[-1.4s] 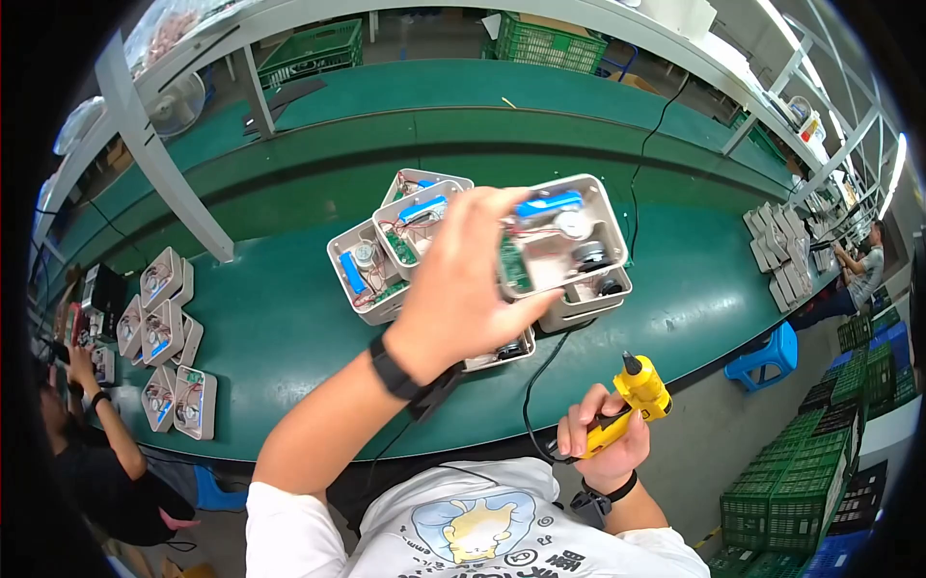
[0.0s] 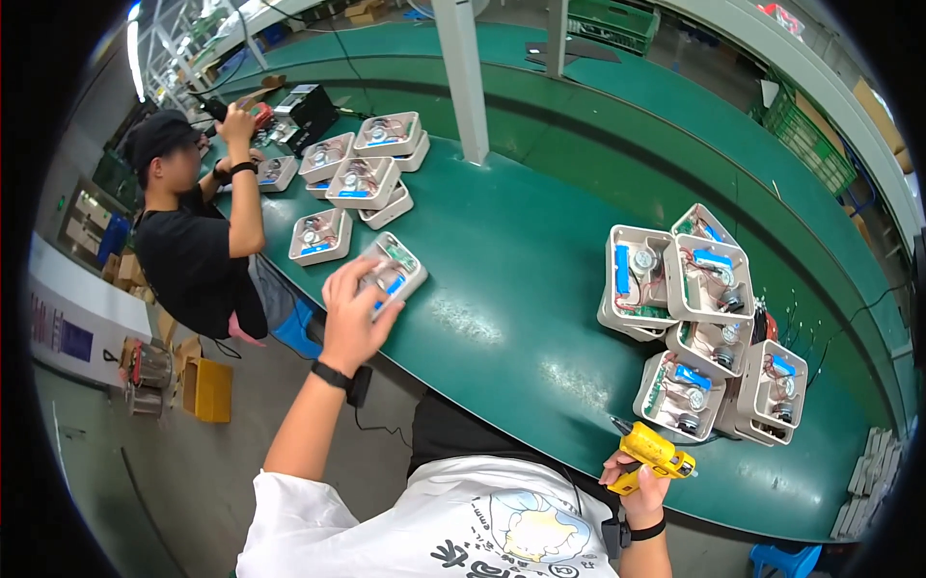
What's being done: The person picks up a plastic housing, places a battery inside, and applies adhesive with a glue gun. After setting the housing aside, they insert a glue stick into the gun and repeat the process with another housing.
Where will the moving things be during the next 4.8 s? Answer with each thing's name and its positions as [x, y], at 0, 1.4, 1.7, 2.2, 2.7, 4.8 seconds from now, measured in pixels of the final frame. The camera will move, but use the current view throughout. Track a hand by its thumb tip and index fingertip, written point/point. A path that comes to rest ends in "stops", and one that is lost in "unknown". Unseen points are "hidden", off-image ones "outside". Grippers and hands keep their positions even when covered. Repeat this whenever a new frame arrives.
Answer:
yellow glue gun: [651, 452] [648, 457] [645, 457] [593, 432] [569, 417] [611, 439]
beige plastic housing: [386, 275] [525, 391] [530, 396] [544, 405] stops
blue cylindrical battery: [389, 292] [528, 371] [536, 376] [499, 356] [522, 364] [550, 385]
left hand: [393, 306]/[380, 297] [512, 375]/[510, 366] [515, 381]/[514, 373] [502, 376]/[496, 348] [508, 378]/[510, 357] [532, 377]/[548, 370]
right hand: [642, 468]/[622, 456] [636, 476]/[618, 456] [631, 476]/[619, 454] [578, 450]/[581, 445] [559, 436]/[564, 429] [595, 452]/[598, 449]

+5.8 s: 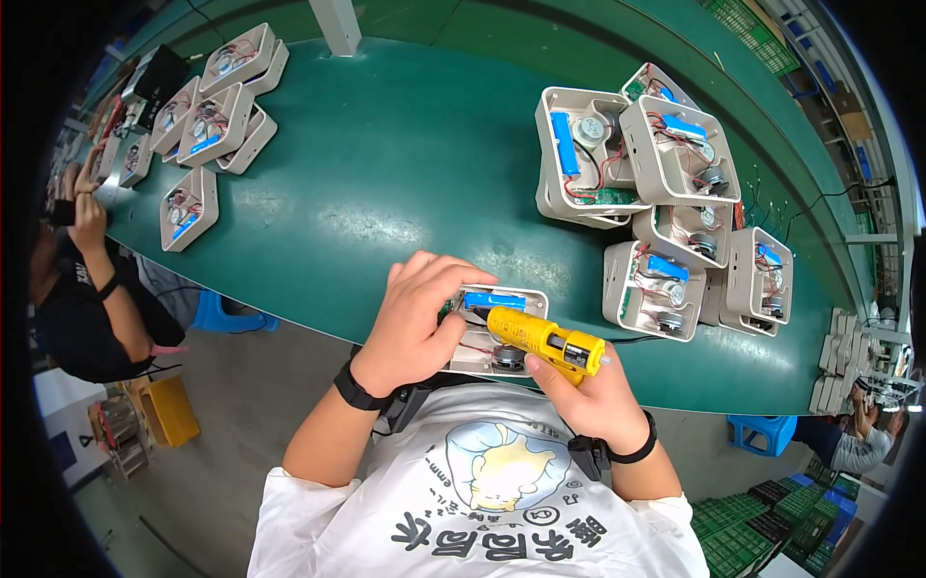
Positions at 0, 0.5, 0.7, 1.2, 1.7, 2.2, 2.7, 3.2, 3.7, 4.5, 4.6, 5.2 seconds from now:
yellow glue gun: [543, 340] [547, 334] [519, 345] [596, 357] [593, 352] [561, 328] [570, 330] [568, 330] [589, 346] [623, 357] stops
beige plastic housing: [492, 331] [493, 330] [485, 329] [422, 171] [748, 175] [411, 23] [390, 70] [391, 61] [780, 222] [757, 221] stops
beige plastic housing: [188, 210] [188, 210] [188, 210] [188, 210] [188, 210] [188, 210] [188, 210] [188, 210] [188, 210] [227, 203] [224, 217] [285, 215]
blue cylindrical battery: [495, 301] [489, 299] [494, 300] [410, 125] [747, 142] hidden hidden hidden [788, 197] [767, 199] stops
blue cylindrical battery: [184, 225] [184, 225] [184, 225] [184, 225] [184, 225] [184, 225] [184, 225] [184, 225] [184, 225] [215, 241] [216, 242] [266, 206]
left hand: [444, 319]/[485, 285] [444, 315]/[479, 282] [457, 323]/[468, 277] [433, 252]/[364, 127] [707, 211]/[740, 106] [397, 40]/[364, 12] [379, 92]/[352, 52] [380, 80]/[357, 65] [735, 251]/[786, 150] [242, 220]/[201, 171] [240, 242]/[199, 204] [306, 260]/[285, 236]
right hand: [530, 363]/[526, 347] [536, 357]/[538, 346] [523, 367]/[521, 352] [582, 375]/[583, 337] [579, 369]/[578, 333] [546, 351]/[541, 318] [563, 353]/[550, 321] [556, 354]/[548, 322] [574, 366]/[568, 335] [606, 377]/[590, 350] [610, 372]/[593, 353] [612, 374]/[594, 358]

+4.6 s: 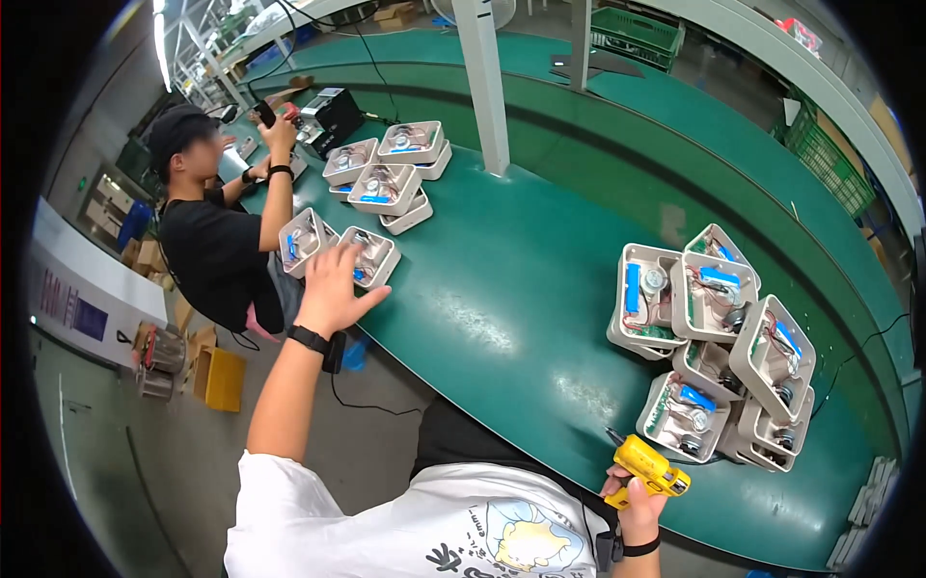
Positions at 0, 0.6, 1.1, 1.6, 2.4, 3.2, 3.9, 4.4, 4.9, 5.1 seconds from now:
yellow glue gun: [648, 467] [649, 469] [645, 471] [647, 473] [620, 469] [600, 451] [617, 466] [617, 453] [613, 461] [616, 465]
beige plastic housing: [370, 257] [424, 277] [527, 389] [532, 393] [555, 406] [555, 406] [555, 406] [564, 414] stops
blue cylindrical battery: [357, 272] [411, 265] [530, 373] [532, 376] [535, 364] [543, 385] [564, 405] stops
left hand: [373, 282]/[352, 238] [423, 318]/[414, 293] [503, 396]/[503, 377] [514, 383]/[507, 372] [530, 390]/[524, 377] [521, 392]/[529, 372] [541, 408]/[542, 396] [540, 395]/[548, 385] stops
right hand: [631, 481]/[622, 465] [632, 483]/[622, 469] [622, 485]/[636, 448] [625, 487]/[637, 450] [597, 487]/[610, 447] [583, 467]/[583, 459] [599, 478]/[602, 478] [598, 465]/[601, 464] [595, 476]/[598, 479] [600, 479]/[602, 477]

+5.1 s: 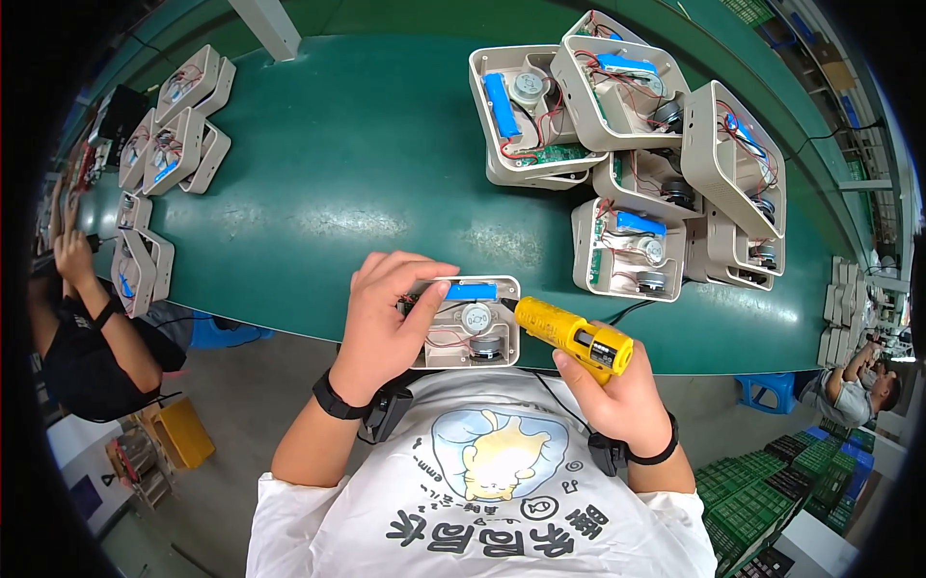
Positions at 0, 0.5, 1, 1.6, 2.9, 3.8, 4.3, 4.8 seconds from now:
yellow glue gun: [570, 335] [592, 326] [576, 321] [539, 316] [561, 296] [539, 313] [524, 327] [599, 325]
beige plastic housing: [469, 322] [449, 317] [446, 320] [435, 328] [435, 306] [428, 312] [431, 321] [327, 249]
blue cylindrical battery: [470, 292] [450, 290] [449, 291] [435, 297] [448, 274] [446, 280] [442, 286] [274, 223]
left hand: [439, 286]/[449, 272] [426, 303]/[447, 272] [422, 307]/[449, 271] [414, 313]/[448, 270] [451, 345]/[432, 248] [451, 347]/[430, 259] [451, 341]/[431, 257] [366, 271]/[299, 202]
right hand: [559, 361]/[560, 355] [574, 351]/[561, 329] [562, 348]/[559, 344] [527, 348]/[516, 320] [566, 325]/[540, 320] [524, 342]/[523, 326] [515, 359]/[497, 322] [578, 346]/[561, 330]

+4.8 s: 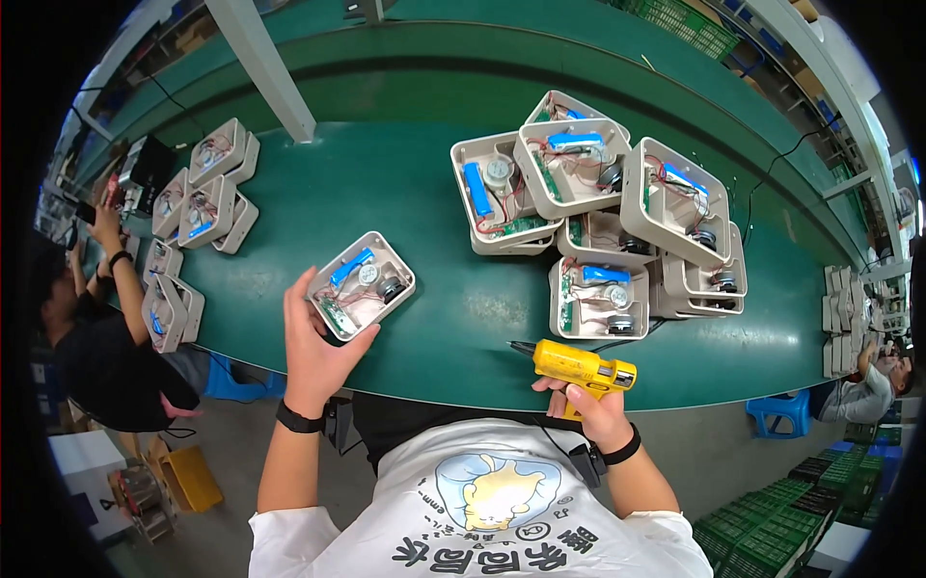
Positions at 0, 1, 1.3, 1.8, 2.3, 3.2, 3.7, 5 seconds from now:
yellow glue gun: [582, 370] [572, 364] [570, 360] [588, 349] [592, 347] [593, 350] [594, 354] [594, 364]
beige plastic housing: [360, 285] [457, 109] [475, 59] stops
beige plastic housing: [162, 312] [162, 312] [162, 312] [163, 307] [173, 283] [179, 310] [334, 270] [450, 327]
beige plastic housing: [188, 311] [188, 311] [188, 311] [188, 311] [188, 311] [234, 321] [342, 370] [355, 323]
blue cylindrical battery: [350, 266] [439, 98] [459, 50] stops
blue cylindrical battery: [156, 324] [156, 324] hidden hidden hidden [175, 324] [316, 265] [453, 302]
left hand: [377, 331]/[320, 271] [426, 176]/[393, 127] [401, 210]/[391, 166] [183, 300]/[139, 312] [193, 293]/[149, 291] [230, 293]/[199, 287] [363, 359]/[350, 326] [410, 363]/[417, 314]
right hand: [563, 389]/[549, 378] [557, 383]/[542, 373] [558, 382]/[540, 368] [580, 370]/[563, 361] [583, 366]/[570, 357] [585, 369]/[571, 359] [582, 375]/[568, 367] [579, 387]/[562, 376]

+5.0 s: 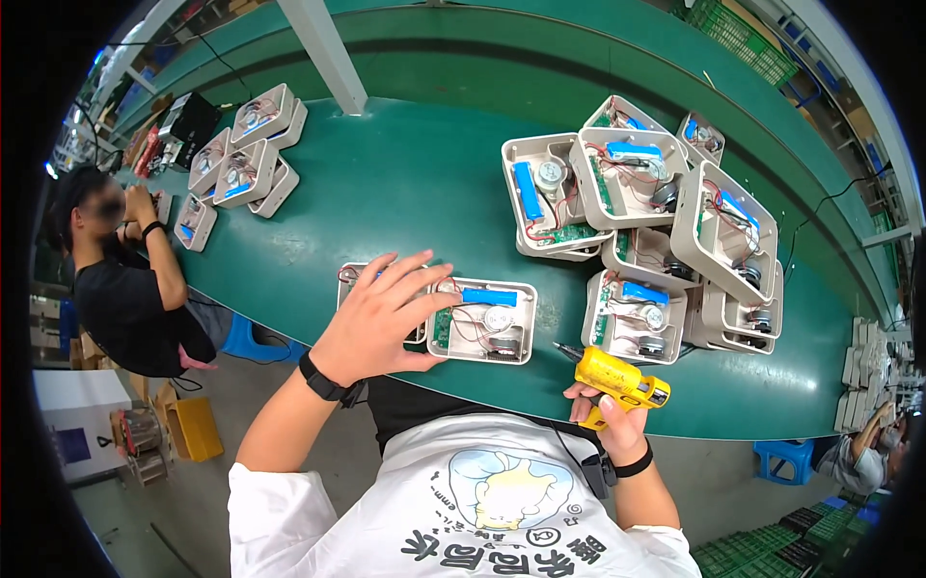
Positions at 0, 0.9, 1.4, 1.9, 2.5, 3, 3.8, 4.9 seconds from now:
yellow glue gun: [619, 380] [635, 383] [624, 386] [625, 385] [618, 386] [608, 399] [524, 357] [587, 386]
beige plastic housing: [482, 321] [484, 321] [484, 321] [484, 321] [484, 356] [496, 363] stops
blue cylindrical battery: [489, 296] [490, 299] [490, 299] [490, 299] [493, 331] [503, 323] [446, 345] [508, 347]
left hand: [435, 352]/[451, 303] [458, 511]/[491, 508] [447, 544]/[482, 557] [462, 353]/[469, 281] [471, 336]/[471, 323] [484, 343]/[475, 329] [453, 338]/[448, 330] [481, 356]/[490, 340]
right hand: [600, 401]/[585, 387] [620, 409]/[600, 393] [606, 411]/[586, 398] [605, 408]/[587, 392] [600, 406]/[583, 390] [590, 417]/[578, 393] [520, 379]/[517, 356] [574, 407]/[574, 396]

